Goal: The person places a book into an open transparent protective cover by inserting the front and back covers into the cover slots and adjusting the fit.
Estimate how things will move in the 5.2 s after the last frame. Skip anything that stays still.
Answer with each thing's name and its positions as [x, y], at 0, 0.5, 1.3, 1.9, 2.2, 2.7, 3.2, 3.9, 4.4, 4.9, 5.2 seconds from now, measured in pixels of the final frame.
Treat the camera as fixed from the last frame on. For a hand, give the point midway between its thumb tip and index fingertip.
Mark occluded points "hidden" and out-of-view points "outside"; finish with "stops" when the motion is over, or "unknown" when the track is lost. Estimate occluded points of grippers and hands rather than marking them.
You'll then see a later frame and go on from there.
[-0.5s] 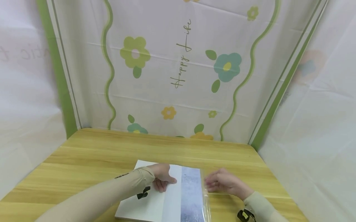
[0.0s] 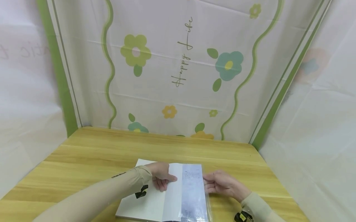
blue deer book in a clear protective cover: [164, 192] [164, 192] [164, 192] [164, 191] [164, 190] [165, 193] [165, 191] [166, 192] [171, 193] stops
left hand: [171, 185] [171, 185] [171, 185] [169, 179] [172, 166] [186, 171] [197, 179] [192, 181] [197, 176] [190, 174] [180, 175]
right hand: [202, 181] [199, 180] [199, 182] [202, 177] [201, 172] [199, 170] [198, 169] [198, 167] [200, 163] [197, 162] [192, 166]

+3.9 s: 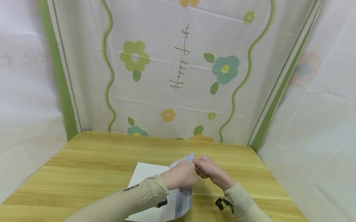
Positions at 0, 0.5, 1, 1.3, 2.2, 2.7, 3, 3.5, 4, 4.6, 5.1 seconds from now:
blue deer book in a clear protective cover: [165, 194] [170, 195] stops
left hand: [191, 182] [195, 177] [188, 176] [178, 177] [156, 187] [155, 193] [153, 195] [152, 197] stops
right hand: [197, 169] [198, 165] [195, 164] [190, 169] [192, 185] [188, 189] [187, 189] [187, 189] [186, 190] [187, 192] [188, 192]

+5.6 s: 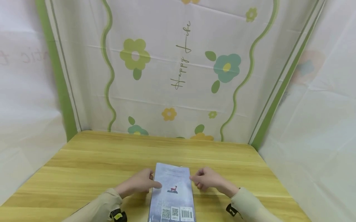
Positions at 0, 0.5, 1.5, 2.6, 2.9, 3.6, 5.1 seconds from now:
right hand: [192, 182] [198, 170] [195, 169] [186, 174] [183, 175] [184, 173] [183, 168]

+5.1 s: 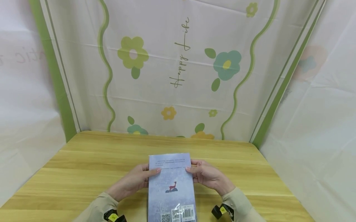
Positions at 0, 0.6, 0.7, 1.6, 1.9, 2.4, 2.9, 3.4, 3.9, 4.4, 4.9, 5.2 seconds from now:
blue deer book in a clear protective cover: [171, 188] [171, 188] [171, 187] [166, 179] [167, 180] [168, 181] [171, 169] [173, 165] [174, 164] [171, 162] [170, 159] [168, 158]
left hand: [161, 170] [160, 170] [161, 169] [156, 159] [156, 159] [155, 161] [156, 165] [157, 165] [160, 168] [167, 176] [170, 180] [165, 177]
right hand: [183, 168] [183, 168] [183, 167] [182, 169] [183, 169] [182, 169] [187, 163] [189, 161] [186, 163] [183, 163] [182, 161] [179, 161]

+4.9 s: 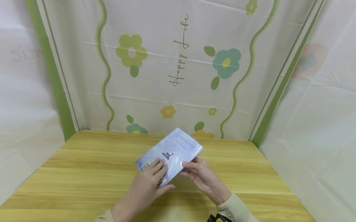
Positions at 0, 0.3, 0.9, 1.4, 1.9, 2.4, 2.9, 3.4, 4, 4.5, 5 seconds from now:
blue deer book in a clear protective cover: [169, 157] [168, 157] [164, 157] [167, 153] [173, 153] [174, 152] [172, 150] [172, 151] [172, 152] [172, 155] [170, 157]
left hand: [170, 178] [164, 176] [158, 171] [158, 168] [163, 164] [163, 161] [159, 158] [156, 157] [157, 158] [158, 162] [156, 163]
right hand: [181, 160] [178, 160] [174, 159] [172, 157] [178, 155] [178, 150] [180, 152] [182, 151] [182, 153] [183, 155] [184, 158]

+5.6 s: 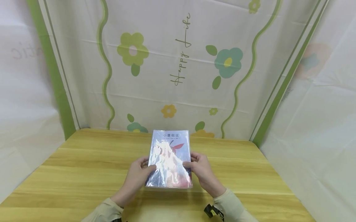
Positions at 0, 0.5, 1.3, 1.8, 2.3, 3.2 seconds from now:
blue deer book in a clear protective cover: [170, 158] [171, 159] [170, 165] stops
left hand: [154, 164] [154, 165] [152, 171] stops
right hand: [183, 161] [184, 161] [182, 170] [181, 176] [181, 176] [182, 174]

